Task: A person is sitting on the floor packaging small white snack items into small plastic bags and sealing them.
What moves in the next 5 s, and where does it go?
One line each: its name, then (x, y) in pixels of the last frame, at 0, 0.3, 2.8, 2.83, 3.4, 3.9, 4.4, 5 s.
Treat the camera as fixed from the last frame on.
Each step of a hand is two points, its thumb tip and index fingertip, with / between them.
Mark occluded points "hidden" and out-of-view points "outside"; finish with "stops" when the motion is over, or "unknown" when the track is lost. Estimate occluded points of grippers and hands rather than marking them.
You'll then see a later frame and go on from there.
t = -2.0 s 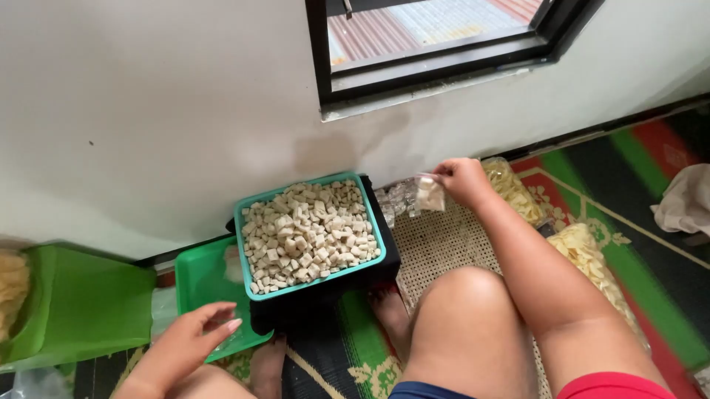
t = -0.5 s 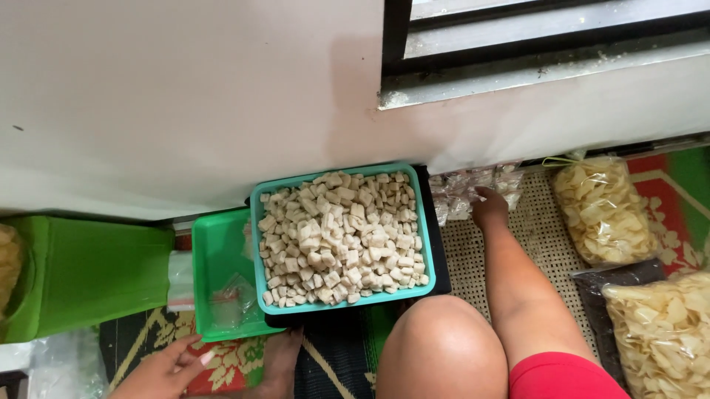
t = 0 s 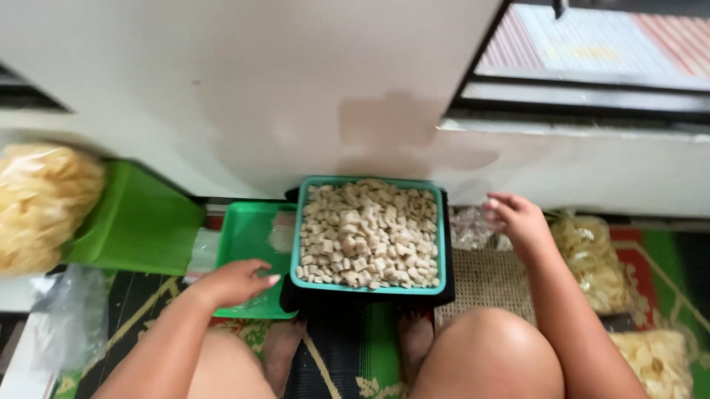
small clear zip bag: hidden hidden (281, 225) (281, 224) (272, 229) (292, 239) (357, 283) (348, 277)
left hand: (275, 282)/(270, 271) (267, 258)/(250, 249) (271, 236)/(270, 231) (271, 236)/(270, 231) (265, 230)/(261, 221) (293, 229)/(292, 220) (363, 277)/(351, 271) (357, 276)/(350, 268)
right hand: (490, 202)/(490, 196) (454, 291)/(450, 273) (394, 351)/(383, 345) (392, 350)/(383, 344) (388, 344)/(375, 336) (396, 295)/(390, 279) (374, 281)/(363, 277) (364, 274)/(353, 270)

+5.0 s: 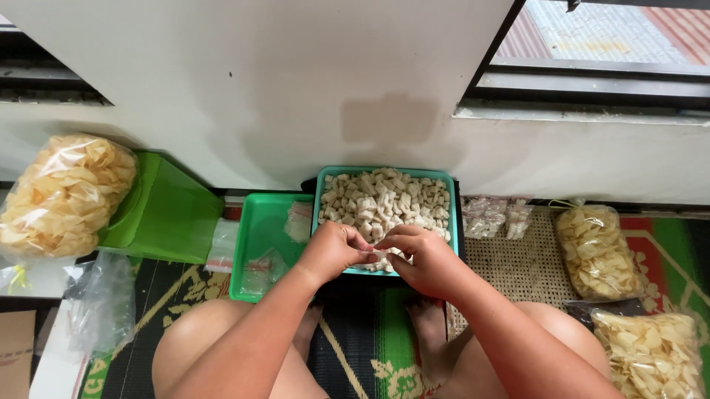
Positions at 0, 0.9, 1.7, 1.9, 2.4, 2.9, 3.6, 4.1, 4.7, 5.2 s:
small clear zip bag: (373, 257) (360, 296) (375, 275) (376, 272) (354, 250) (352, 240) (358, 239) (362, 234) (354, 229) (370, 232)
white snack piece: hidden hidden hidden hidden hidden hidden (409, 213) (373, 229) (371, 235) (385, 235)
left hand: (380, 257)/(373, 251) (370, 280)/(373, 284) (375, 296)/(376, 257) (374, 294)/(373, 262) (366, 266)/(357, 239) (373, 252)/(356, 230) (377, 255)/(359, 231) (377, 254)/(356, 230) (379, 247)/(352, 204) (381, 235)/(382, 229)
right hand: (389, 254)/(379, 249) (403, 311)/(368, 283) (397, 294)/(369, 259) (396, 293)/(369, 260) (440, 210)/(435, 199) (420, 237)/(420, 231) (413, 219)/(414, 214) (379, 234)/(380, 226) (377, 241)/(374, 230) (391, 242)/(392, 236)

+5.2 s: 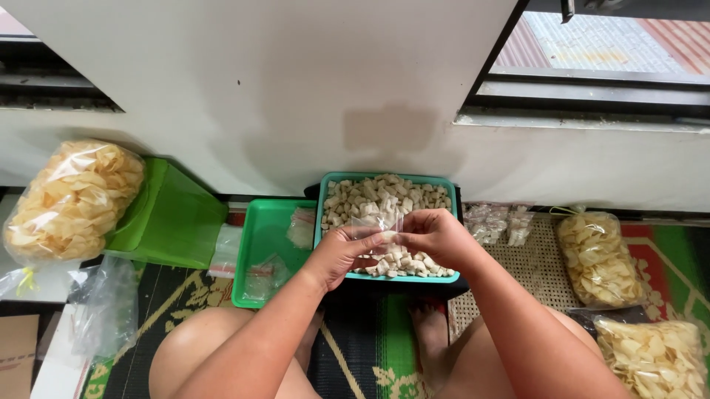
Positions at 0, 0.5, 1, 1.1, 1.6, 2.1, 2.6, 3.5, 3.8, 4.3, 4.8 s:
small clear zip bag: (374, 233) (373, 229) (377, 224) (377, 224) (381, 226) (385, 226) (384, 232) (385, 236) (383, 226) (363, 210) (367, 211)
left hand: (384, 236)/(385, 230) (382, 235)/(381, 225) (380, 237)/(379, 230) (381, 237)/(380, 231) (379, 233)/(380, 229) (382, 240)/(381, 240) (383, 245)/(383, 243) (383, 245)/(383, 243) (379, 237)/(380, 236) (360, 221)/(358, 222) (361, 221)/(360, 217)
right hand: (394, 243)/(395, 237) (393, 238)/(395, 231) (395, 238)/(392, 234) (395, 238)/(391, 235) (400, 240)/(392, 240) (406, 240)/(396, 245) (407, 247)/(397, 255) (410, 249)/(402, 258) (409, 235)/(397, 236) (429, 219)/(425, 210) (419, 232)/(422, 223)

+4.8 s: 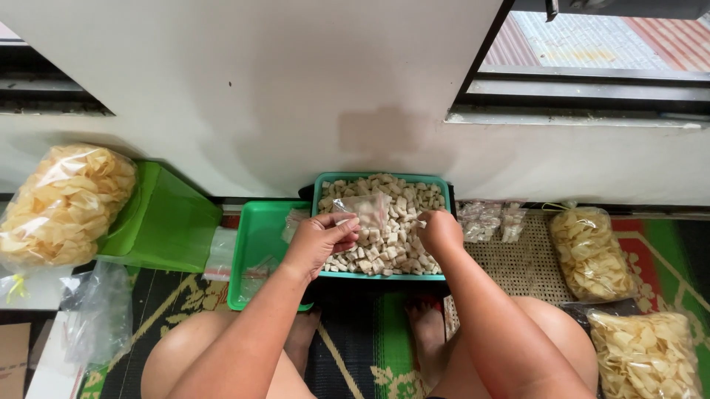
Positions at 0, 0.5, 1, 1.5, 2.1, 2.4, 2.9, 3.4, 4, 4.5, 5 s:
white snack piece: (422, 224) (404, 215) (394, 212) (394, 213) (380, 225) (375, 229) (375, 230) (375, 231) (375, 234) (353, 221) (354, 222)
left hand: (356, 221)/(355, 217) (351, 218)/(350, 215) (351, 217)/(350, 216) (358, 220)/(357, 220) (364, 224)/(362, 222) (365, 225)/(364, 222) (368, 227)/(367, 225) (362, 218)/(369, 223) (374, 236)/(371, 227) (354, 223)/(349, 215) (356, 223)/(351, 215)
right hand: (415, 231)/(417, 222) (404, 224)/(412, 218) (393, 220)/(398, 209) (396, 219)/(398, 209) (392, 222)/(387, 220) (395, 232)/(381, 223) (385, 240)/(378, 221) (385, 239)/(379, 221) (384, 243)/(378, 224) (437, 196)/(436, 188) (418, 228)/(417, 217)

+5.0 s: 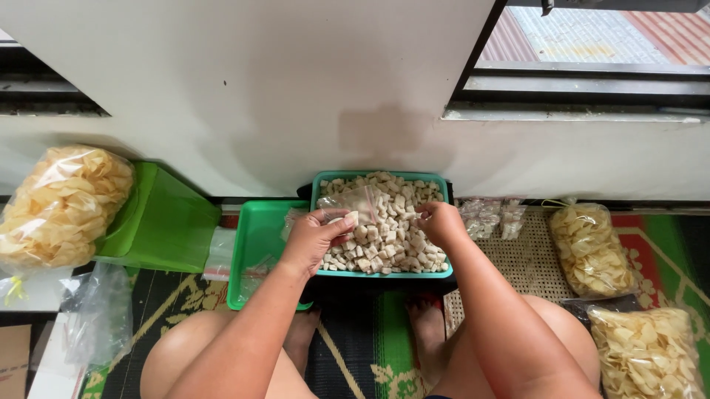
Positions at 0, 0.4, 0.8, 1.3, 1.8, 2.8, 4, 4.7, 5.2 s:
small clear zip bag: (349, 206) (355, 206) (353, 206) (352, 209) (359, 211) (365, 215) stops
white snack piece: hidden (416, 215) (406, 215) (396, 204) (388, 209) (375, 212) (354, 218) stops
left hand: (354, 220)/(348, 212) (361, 220)/(356, 212) (358, 219)/(354, 211) (356, 222)/(352, 215) (368, 224)/(363, 216) (372, 229)/(366, 220) (371, 229)/(365, 220) (366, 220)/(365, 217) (363, 217)/(365, 217)
right hand: (416, 224)/(416, 213) (414, 221)/(413, 209) (410, 219)/(411, 215) (404, 205)/(404, 201) (396, 213)/(397, 206) (388, 213)/(387, 210) (387, 226)/(374, 219) (392, 225)/(375, 212) (385, 227)/(369, 216)

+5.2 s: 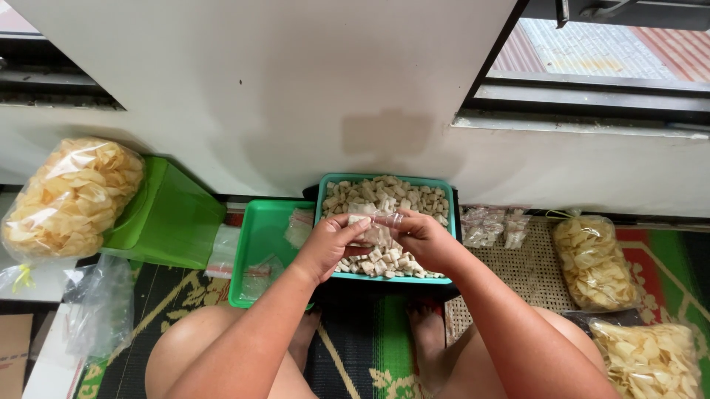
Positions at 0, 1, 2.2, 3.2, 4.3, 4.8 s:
small clear zip bag: (373, 224) (353, 209) (339, 202) (337, 204) (341, 201) (351, 207)
white snack piece: hidden (352, 219) (341, 212) (338, 214) (339, 211) hidden
white snack piece: (359, 221) (338, 209) (325, 204) (322, 205) (322, 204) (337, 207)
left hand: (371, 221)/(372, 220) (348, 208)/(348, 204) (334, 202)/(336, 197) (333, 203)/(334, 197) (333, 201)/(333, 200) (348, 207)/(348, 202)
right hand: (393, 231)/(376, 219) (422, 213)/(417, 200) (389, 228)/(387, 219) (383, 221)/(384, 197) (387, 198)/(388, 196) (388, 204)/(390, 203)

